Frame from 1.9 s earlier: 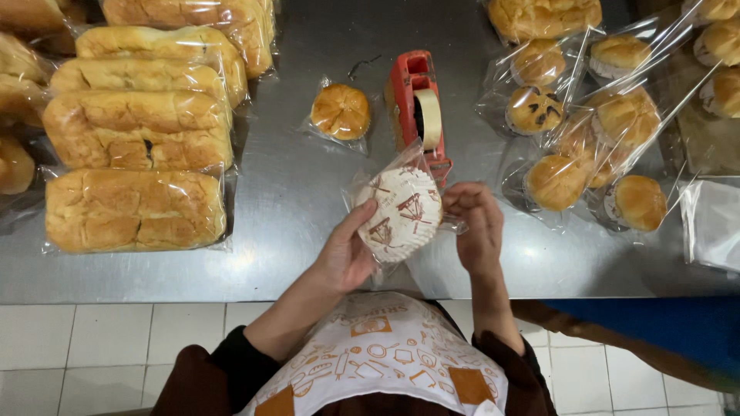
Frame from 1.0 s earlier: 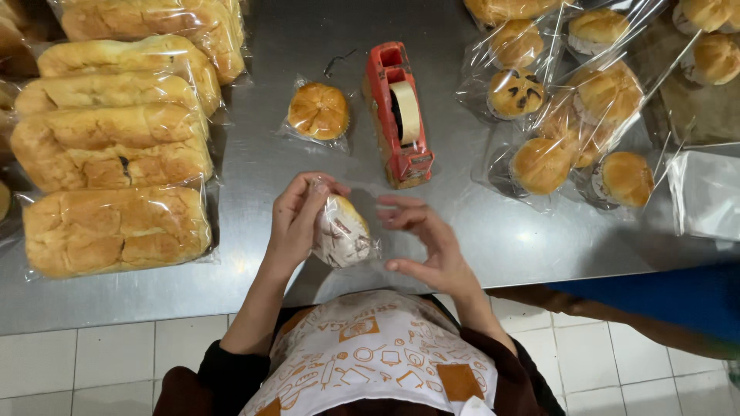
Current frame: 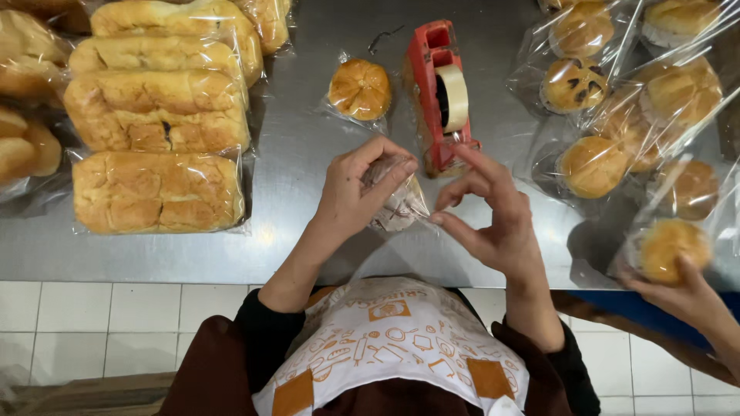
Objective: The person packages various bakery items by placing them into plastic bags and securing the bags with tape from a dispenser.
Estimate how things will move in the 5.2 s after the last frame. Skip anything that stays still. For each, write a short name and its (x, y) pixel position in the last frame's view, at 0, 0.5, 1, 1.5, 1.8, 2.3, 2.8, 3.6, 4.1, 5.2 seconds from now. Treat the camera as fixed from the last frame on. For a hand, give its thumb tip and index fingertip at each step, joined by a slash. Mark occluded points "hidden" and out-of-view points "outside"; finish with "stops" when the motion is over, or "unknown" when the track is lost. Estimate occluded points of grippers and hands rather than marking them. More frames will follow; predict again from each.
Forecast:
plain round bun in paper liner and clear bag: (394, 196) (402, 221) (411, 169) (377, 142) (368, 149) (335, 120) (359, 108) (395, 88) (476, 137) (506, 61)
left hand: (414, 173)/(412, 171) (419, 201)/(423, 194) (372, 188)/(360, 118) (361, 161)/(348, 139) (354, 161)/(339, 136) (319, 139)/(336, 118) (370, 137)/(347, 96) (406, 133)/(389, 79) (437, 174)/(465, 153) (383, 209)/(420, 226)
right hand: (428, 218)/(457, 151) (440, 207)/(412, 175) (444, 200)/(456, 154) (449, 181)/(446, 183) (437, 189)/(428, 189) (462, 144)/(460, 146) (481, 176)/(478, 183) (480, 126)/(495, 113) (553, 166)/(556, 163) (605, 21)/outside

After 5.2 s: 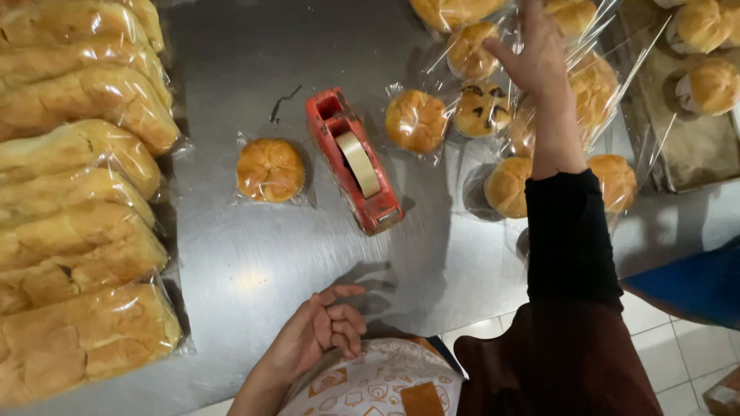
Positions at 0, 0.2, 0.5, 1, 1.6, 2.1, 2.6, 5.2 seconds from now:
chocolate-marked bun in paper liner and clear bag: (482, 110) (495, 57) (427, 90) (388, 242) (360, 226) (339, 233) (279, 226) outside
left hand: (318, 303)/(364, 299) (332, 297)/(364, 290) (383, 294)/(383, 211) (306, 349)/(340, 196) (340, 260)/(305, 195) (346, 267)/(308, 197) (260, 256)/(256, 216) (274, 261)/(284, 247)
right hand: (490, 48)/(522, 14) (524, 25)/outside (628, 151)/(655, 91) (426, 303)/(439, 251) (365, 292)/(412, 240) (352, 302)/(369, 266) (405, 357)/(381, 335) unknown

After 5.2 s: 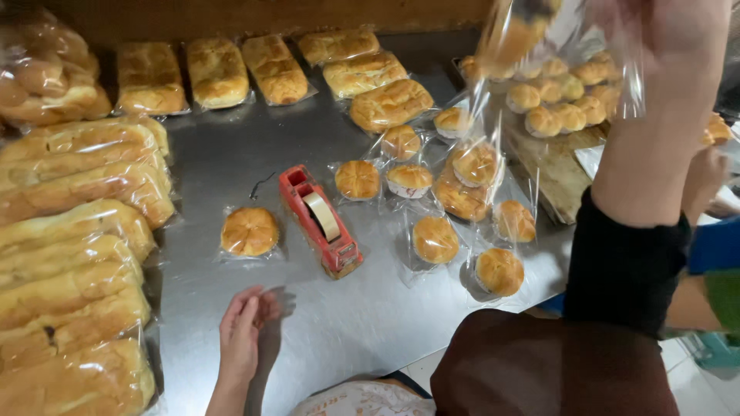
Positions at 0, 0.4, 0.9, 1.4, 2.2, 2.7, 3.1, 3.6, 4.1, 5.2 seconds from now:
chocolate-marked bun in paper liner and clear bag: (517, 29) (354, 279) (395, 268) (341, 298) (318, 310) (321, 314) (327, 312) (299, 302) (287, 299) (298, 317)
left hand: (254, 307)/(263, 296) (306, 250)/(328, 221) (367, 225)/(377, 236) (331, 288)/(336, 288) (302, 351)/(303, 338) (292, 339)/(298, 338) (288, 302)/(285, 289) (296, 313)/(250, 283) (281, 307)/(246, 278) (326, 355)/(283, 280)
right hand: outside (357, 216)/(336, 200) (407, 234)/(393, 208) (368, 285)/(364, 286) (348, 336)/(342, 333) (351, 332)/(348, 328) (355, 329)/(355, 338) (356, 243)/(359, 237) (373, 262)/(375, 269) (322, 343)/(318, 297)

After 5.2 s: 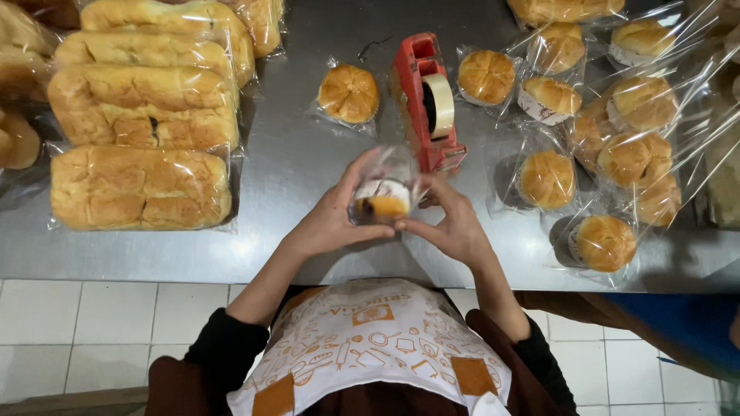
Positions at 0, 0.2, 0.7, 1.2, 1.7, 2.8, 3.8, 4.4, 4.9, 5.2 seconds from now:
chocolate-marked bun in paper liner and clear bag: (383, 199) (386, 218) (383, 264) (401, 262) (401, 225) (399, 212) (375, 224) (369, 163) (382, 150) (410, 200)
left hand: (400, 247)/(380, 154) (405, 252)/(391, 158) (408, 262)/(414, 174) (399, 274)/(413, 190) (385, 216)/(392, 207) (380, 217)/(383, 223) (361, 229)/(344, 203) (354, 182)/(326, 137) (366, 180)/(334, 129) (368, 203)/(398, 189)
right hand: (396, 233)/(409, 187) (444, 245)/(449, 184) (448, 279)/(426, 225) (448, 259)/(429, 258) (455, 240)/(484, 194) (434, 222)/(421, 215) (397, 245)/(399, 248) (468, 166)/(471, 171) (423, 214)/(432, 218) (420, 254)/(429, 216)

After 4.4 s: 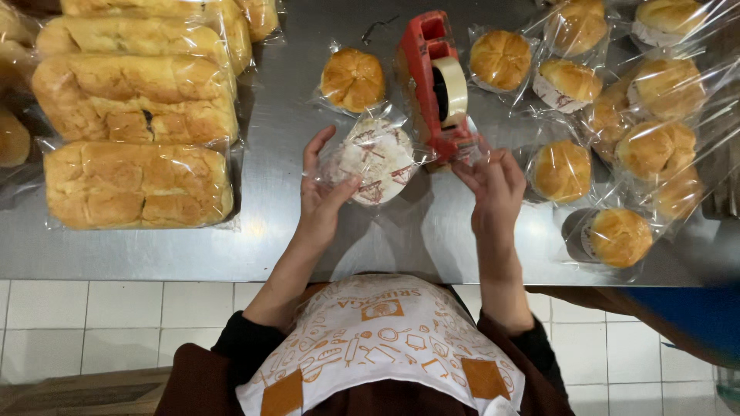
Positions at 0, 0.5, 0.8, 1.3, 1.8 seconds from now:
chocolate-marked bun in paper liner and clear bag: (376, 162) (389, 150) (419, 200) (425, 233) (366, 213)
left hand: (360, 183)/(329, 133) (373, 182)/(338, 127) (375, 203)/(406, 186) (386, 216)/(390, 203) (346, 174)/(363, 176)
right hand: (480, 162)/(483, 167) (432, 216)/(442, 219) (430, 258)/(438, 215) (469, 216)/(464, 183) (450, 199)/(455, 170)

